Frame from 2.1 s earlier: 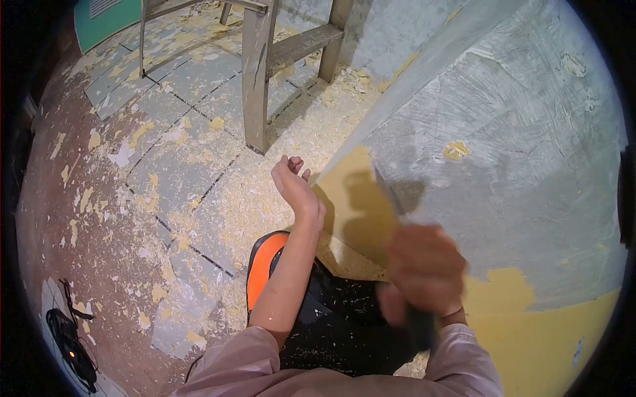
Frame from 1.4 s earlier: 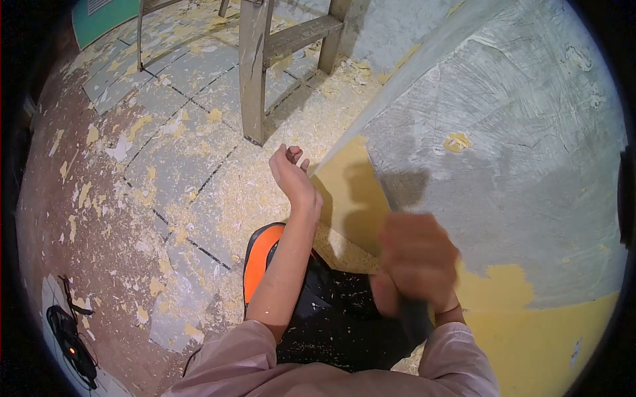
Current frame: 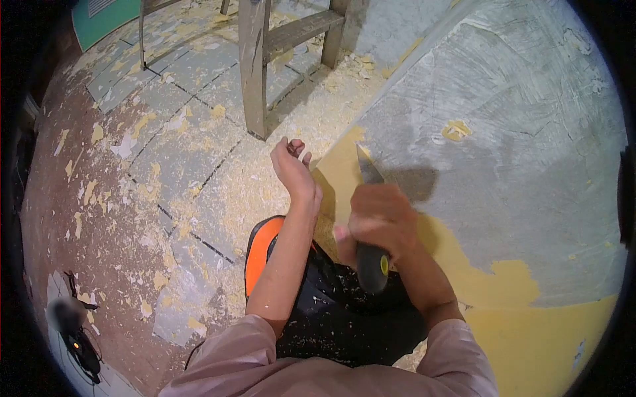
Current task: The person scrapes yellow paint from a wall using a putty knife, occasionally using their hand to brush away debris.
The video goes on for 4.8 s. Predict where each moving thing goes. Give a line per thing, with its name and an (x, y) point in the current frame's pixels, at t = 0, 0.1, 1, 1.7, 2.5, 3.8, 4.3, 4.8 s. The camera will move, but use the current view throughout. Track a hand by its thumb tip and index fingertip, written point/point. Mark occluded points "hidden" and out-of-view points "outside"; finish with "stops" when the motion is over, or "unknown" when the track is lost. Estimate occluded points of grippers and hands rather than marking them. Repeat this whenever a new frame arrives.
putty knife with black and yellow handle: (373, 198) (388, 221) (385, 215) (368, 194) (376, 203) (380, 211) (381, 197) (381, 209)
right hand: (346, 225)/(359, 234) (361, 267)/(377, 274) (343, 212)/(356, 226) (339, 223)/(358, 232) (341, 245)/(361, 234) (347, 224)/(369, 236) (363, 252)/(370, 233) (364, 234)/(381, 248)

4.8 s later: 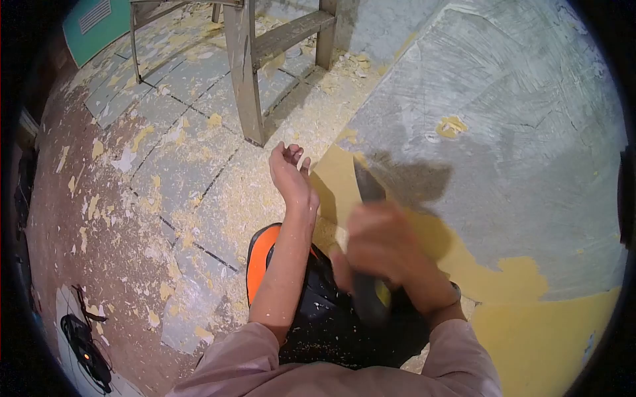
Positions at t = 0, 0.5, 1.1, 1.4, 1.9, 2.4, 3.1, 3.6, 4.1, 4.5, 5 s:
putty knife with black and yellow handle: (373, 216) (388, 218) (375, 209) (351, 195) (363, 205) (384, 219) (374, 205) (362, 200) (397, 220) (377, 208) (416, 254)
left hand: (279, 145)/(285, 144) (276, 146)/(283, 146) (276, 145)/(282, 143) (275, 145)/(281, 143) (276, 147)/(284, 145) (274, 145)/(282, 143) (276, 144)/(282, 147) (275, 143)/(281, 145) (278, 144)/(286, 146) (278, 142)/(285, 145) (361, 157)/(345, 128)
right hand: (356, 243)/(374, 257) (346, 250)/(366, 258) (333, 240)/(353, 250) (328, 256)/(350, 258) (337, 255)/(348, 254) (335, 256)/(356, 259) (346, 269)/(360, 257) (315, 246)/(327, 236) (346, 259)/(373, 263) (336, 252)/(356, 252) (396, 263)/(407, 271)

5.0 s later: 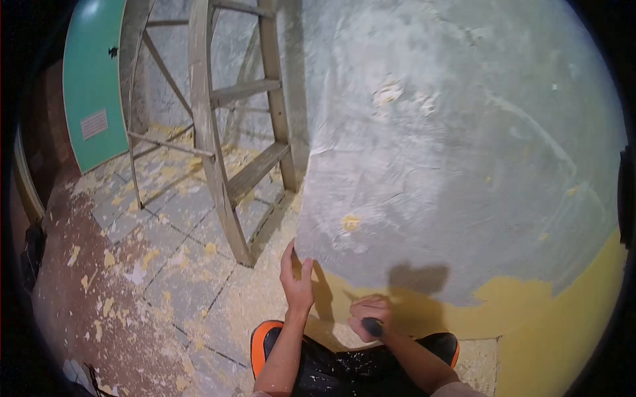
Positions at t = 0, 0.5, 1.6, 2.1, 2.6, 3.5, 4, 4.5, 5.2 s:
putty knife with black and yellow handle: (364, 314) (414, 317) (462, 319) (422, 338) (421, 325) (423, 315) (415, 314) (411, 317) (422, 322)
left hand: (308, 259)/(294, 243) (369, 295)/(367, 296) (341, 276)/(344, 280) (330, 271)/(340, 276) (343, 276)/(349, 283) (342, 274)/(350, 281) (343, 274)/(350, 281) (342, 275)/(350, 280) (336, 272)/(345, 279)
right hand: (350, 324)/(361, 327) (401, 318)/(408, 320) (463, 361)/(456, 340) (395, 360)/(415, 357) (405, 344)/(417, 348) (416, 347)/(431, 348) (398, 339)/(408, 339) (391, 339)/(409, 341) (405, 343)/(417, 343)

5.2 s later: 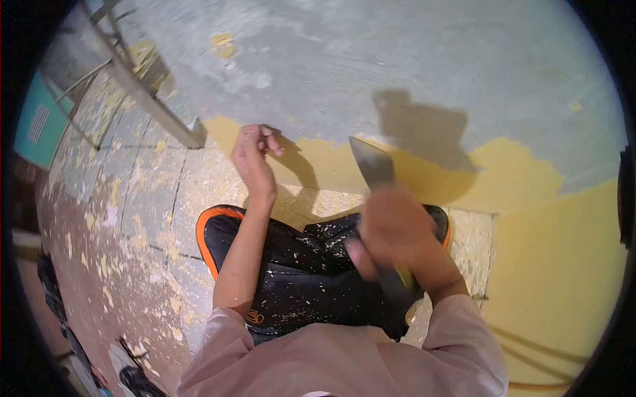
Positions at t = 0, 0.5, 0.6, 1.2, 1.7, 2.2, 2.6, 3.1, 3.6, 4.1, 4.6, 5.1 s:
putty knife with black and yellow handle: (384, 198) (414, 203) (378, 190) (408, 202) (420, 189) (398, 188) (389, 200) (430, 220) (397, 212) (367, 199) (322, 184) (353, 201)
left hand: (250, 127)/(268, 134) (266, 132)/(280, 142) (263, 129)/(278, 137) (273, 132)/(284, 141) (272, 131)/(285, 140) (265, 131)/(280, 137) (261, 130)/(277, 138) (371, 197)/(393, 211) (375, 177)/(396, 189) (338, 161)/(365, 169) (299, 163)/(335, 162) (324, 169)/(350, 181)
right hand: (357, 233)/(373, 237) (378, 254)/(399, 241) (363, 240)/(383, 237) (370, 251)/(393, 250) (396, 244)/(423, 248) (388, 232)/(402, 233) (364, 239)/(384, 243) (483, 258)/(454, 229) (423, 234)/(413, 218) (379, 213)/(379, 205) (350, 205)/(349, 195) (369, 221)/(369, 207)

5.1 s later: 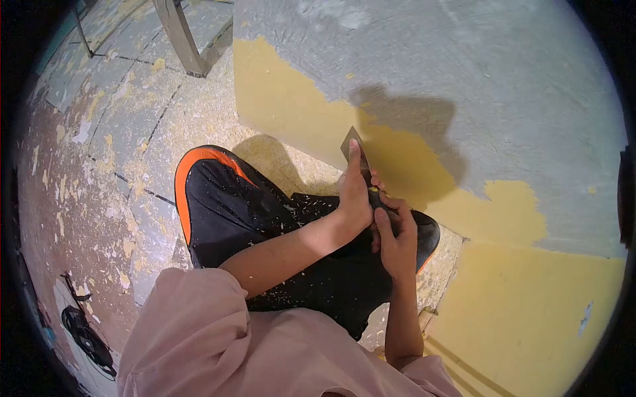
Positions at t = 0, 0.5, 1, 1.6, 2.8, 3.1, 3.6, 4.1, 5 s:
putty knife with black and yellow handle: (371, 188) (371, 185) (385, 193) (370, 180) (370, 193) (362, 173) (361, 173) (377, 205) (340, 165)
left hand: (352, 143)/(374, 166) (368, 139)/(378, 154) (374, 147)/(390, 167) (358, 138)/(379, 161) (352, 135)/(370, 163) (352, 130)/(371, 154) (345, 125)/(365, 151) (356, 149)/(378, 175) (322, 117)/(342, 135)
right hand: (381, 213)/(383, 199) (374, 209)/(376, 192) (387, 218)/(388, 202) (378, 204)/(379, 190) (368, 208)/(370, 193) (367, 196)/(369, 177) (370, 205)/(372, 188) (382, 226)/(382, 206) (351, 189)/(353, 173)

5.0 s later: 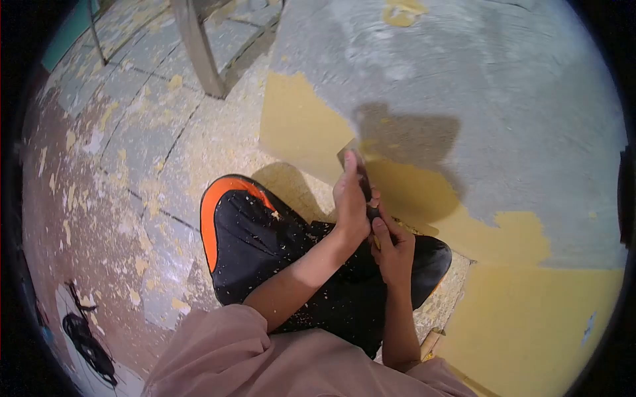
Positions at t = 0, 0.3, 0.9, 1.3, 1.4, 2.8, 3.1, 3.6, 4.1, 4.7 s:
putty knife with black and yellow handle: (368, 200) (411, 241) (465, 266) (462, 258) (464, 257) (480, 249) (490, 253) (468, 248) (456, 254) (471, 296)
left hand: (351, 154)/(370, 172) (382, 225)/(371, 197) (446, 269)/(441, 247) (480, 236)/(470, 254) (481, 234)/(474, 254) (508, 225)/(482, 250) (513, 232)/(492, 249) (496, 228)/(476, 246) (478, 232)/(465, 247) (285, 211)/(281, 194)
right hand: (377, 223)/(377, 207) (416, 263)/(417, 246) (454, 286)/(458, 271) (449, 273)/(461, 261) (451, 272)/(460, 260) (462, 258)/(469, 247) (474, 264)/(482, 254) (450, 258)/(452, 249) (447, 266)/(455, 255) (463, 296)/(463, 294)

